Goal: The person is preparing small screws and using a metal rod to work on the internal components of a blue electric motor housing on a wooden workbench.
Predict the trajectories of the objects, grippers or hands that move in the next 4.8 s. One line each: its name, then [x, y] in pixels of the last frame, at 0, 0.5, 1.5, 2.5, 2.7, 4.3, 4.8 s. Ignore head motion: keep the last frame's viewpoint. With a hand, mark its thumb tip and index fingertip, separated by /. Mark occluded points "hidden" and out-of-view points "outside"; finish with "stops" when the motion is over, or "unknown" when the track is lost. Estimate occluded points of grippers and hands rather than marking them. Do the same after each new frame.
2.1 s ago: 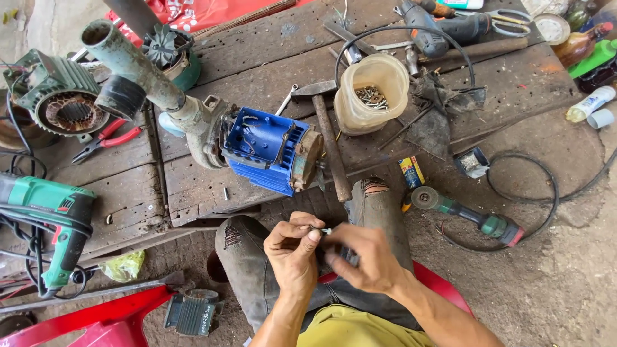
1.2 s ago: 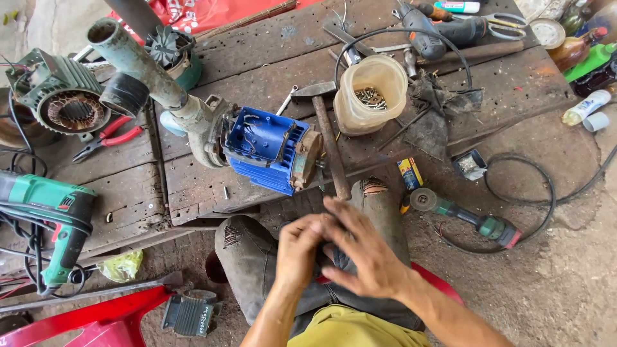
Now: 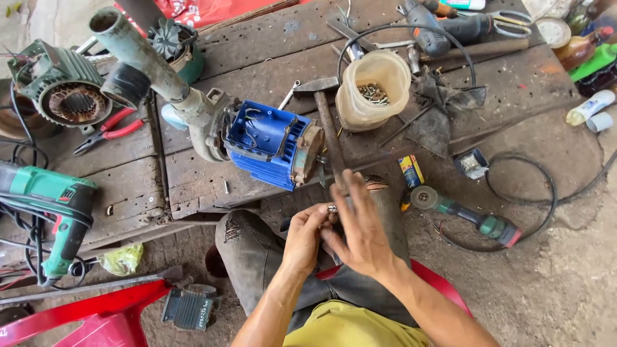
long metal T-handle socket wrench: [402, 122] [402, 122] [402, 122] [402, 122] [402, 122] [442, 65] [401, 199]
small silver screw: [331, 209] [322, 210] [304, 186] [300, 185] [300, 184] [302, 184] [309, 183]
left hand: [327, 206]/[339, 210] [319, 209]/[328, 213] [304, 195]/[311, 196] [303, 189]/[304, 188] [303, 188]/[304, 185] [307, 184]/[309, 192] [309, 187]/[314, 185]
right hand: [322, 228]/[337, 186] [316, 237]/[321, 201] [309, 189]/[310, 190] [306, 188]/[305, 188] [304, 186]/[306, 190] [474, 68]/[468, 61] [440, 211]/[441, 201]

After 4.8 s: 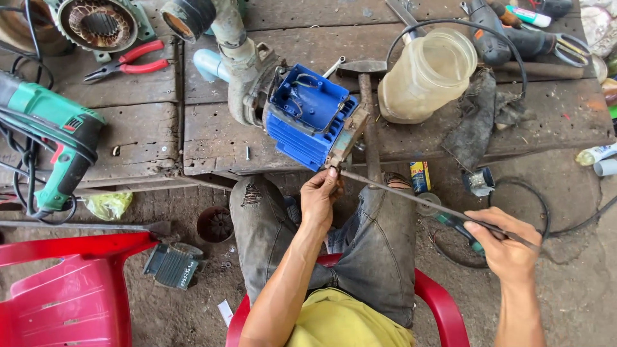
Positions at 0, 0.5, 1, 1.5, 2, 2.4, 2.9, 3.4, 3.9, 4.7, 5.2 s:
long metal T-handle socket wrench: [429, 203] [419, 200] [421, 196] [414, 199] [415, 205] [418, 204] [409, 207] [407, 206] [413, 207] [410, 216] [402, 207]
left hand: [334, 171]/[338, 170] [335, 170]/[338, 169] [338, 170]/[340, 170] [340, 172]/[338, 172] [343, 174]/[335, 174] [342, 172]/[333, 174] [342, 171]/[329, 174] [341, 171]/[327, 174] [339, 169]/[323, 173] stops
right hand: [468, 224]/[472, 214] [460, 222]/[467, 208] [508, 224]/[515, 199] [490, 223]/[491, 204] [489, 226]/[496, 205] [493, 227]/[485, 215] [480, 231]/[474, 225] [466, 249]/[474, 225] [469, 239]/[460, 243] [470, 255]/[490, 235] [464, 248]/[462, 237]

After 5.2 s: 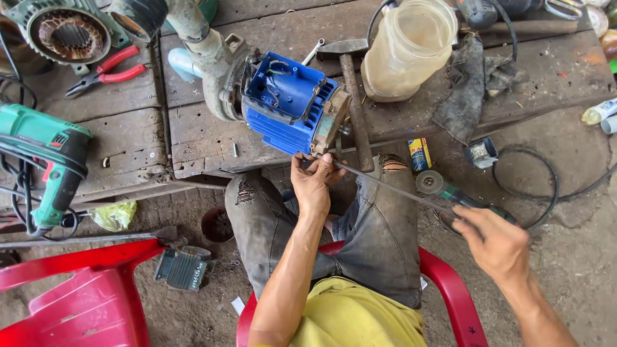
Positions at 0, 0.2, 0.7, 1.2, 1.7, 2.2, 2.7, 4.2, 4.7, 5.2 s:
long metal T-handle socket wrench: [393, 188] [398, 193] [393, 188] [391, 192] [384, 191] [364, 211] [366, 199] [535, 34] stops
small silver screw: [235, 149] [235, 149] [235, 149] [235, 149] [235, 149] [235, 149] hidden [222, 111] [268, 155] hidden
left hand: [326, 157]/[309, 161] [327, 157]/[308, 160] [330, 159]/[309, 160] [330, 158]/[310, 157] [330, 155]/[310, 158] [311, 155]/[295, 150] [240, 145]/[226, 149] [215, 116]/[224, 116] [263, 155]/[269, 152] [372, 90]/[375, 95]
right hand: [460, 223]/[458, 211] [478, 213]/[477, 203] [473, 213]/[485, 191] [468, 216]/[474, 194] [452, 226]/[468, 195] [440, 245]/[454, 220] [426, 230]/[410, 252] [385, 89]/[385, 87] [383, 81]/[389, 83] [389, 61]/[388, 66]

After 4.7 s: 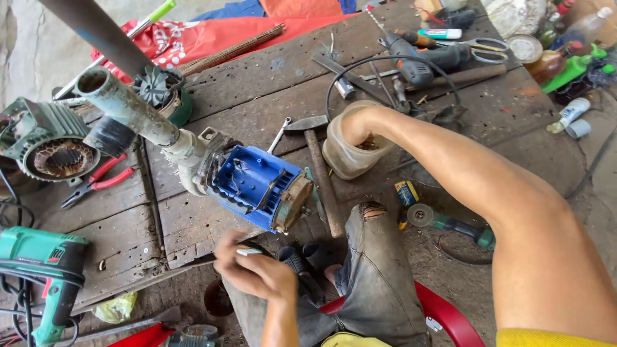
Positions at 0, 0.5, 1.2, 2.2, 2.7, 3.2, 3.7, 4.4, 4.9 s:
blue electric pump motor with pipe: [255, 185] [255, 185] [255, 185] [255, 185] [255, 185] [255, 185] [249, 188] [232, 173] [242, 175]
small silver screw: [248, 252] hidden hidden hidden [373, 183] [354, 182] [269, 171] [176, 159] [227, 186]
handful of small screws and nuts: hidden [362, 134] [376, 116] hidden hidden hidden hidden hidden hidden
left hand: [244, 251]/[250, 246] [337, 162]/[342, 164] [339, 134]/[344, 139] [362, 154]/[358, 146] [365, 177]/[361, 174] [342, 180]/[338, 177] [200, 205]/[194, 211] [170, 168]/[162, 168] [317, 275]/[309, 270]
right hand: [349, 145]/[355, 145] [349, 130]/[351, 131] [371, 103]/[362, 109] [379, 157]/[373, 157] [374, 169]/[379, 181] [374, 177]/[372, 188] [301, 174]/[284, 160] [278, 206]/[276, 172] [330, 274]/[320, 268]

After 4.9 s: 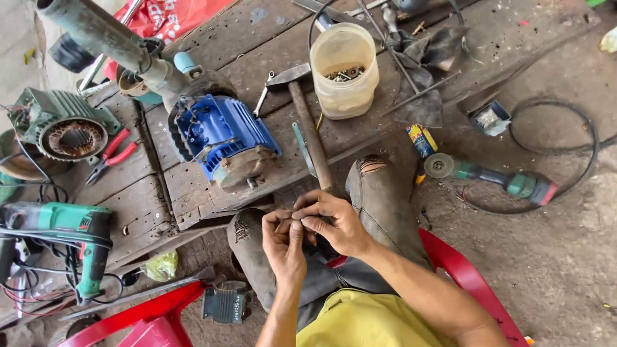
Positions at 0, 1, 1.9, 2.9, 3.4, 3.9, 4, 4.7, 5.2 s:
small silver screw: [202, 144] [307, 190] [295, 195] [276, 165] [277, 160] [275, 164] [273, 163] [276, 159] [277, 155]
left hand: [296, 223]/[291, 219] [307, 196]/[293, 196] [291, 195]/[289, 185] [269, 222]/[273, 219] [269, 231]/[268, 230] [273, 229]/[267, 225] [273, 226]/[272, 227] [272, 226]/[273, 224] [264, 228]/[265, 224]
right hand: [304, 220]/[296, 215] [327, 206]/[314, 191] [310, 217]/[310, 197] [277, 171]/[282, 175] [278, 163]/[278, 174] [277, 164]/[277, 179] [278, 163]/[276, 179] [279, 153]/[277, 174] [278, 156]/[278, 172]

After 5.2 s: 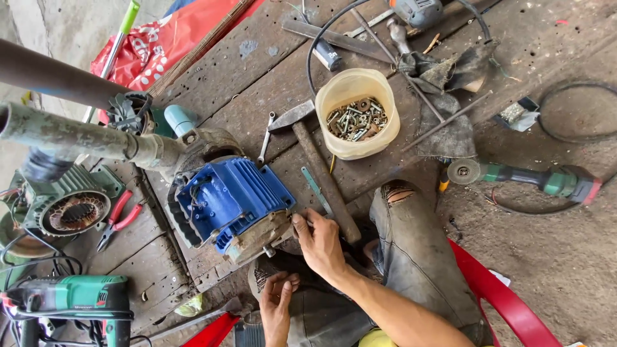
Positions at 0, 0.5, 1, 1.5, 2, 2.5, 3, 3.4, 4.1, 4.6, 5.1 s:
blue electric pump motor with pipe: [231, 200] [231, 200] [231, 200] [229, 203] [216, 193] stops
long metal T-handle socket wrench: [405, 75] [405, 75] [405, 75] [405, 75] [405, 75] [405, 75] [405, 75] [405, 75] [411, 83] [368, 250] [364, 251]
left hand: [287, 282]/[287, 275] [286, 274]/[287, 270] [288, 272]/[282, 265] [285, 249]/[241, 227] [285, 217]/[210, 216] [284, 225]/[209, 218] [286, 221]/[212, 217] [287, 222]/[210, 216] [300, 257]/[286, 249] [323, 215]/[336, 197] [311, 201]/[314, 184]
right hand: [293, 219]/[295, 232] [290, 226]/[292, 233] [294, 221]/[293, 237] [291, 223]/[294, 229] [293, 187]/[291, 209] [296, 187]/[292, 197] [296, 185]/[295, 195] [300, 182]/[300, 188] [433, 130]/[425, 112] [447, 307]/[441, 280] [414, 308]/[416, 287]

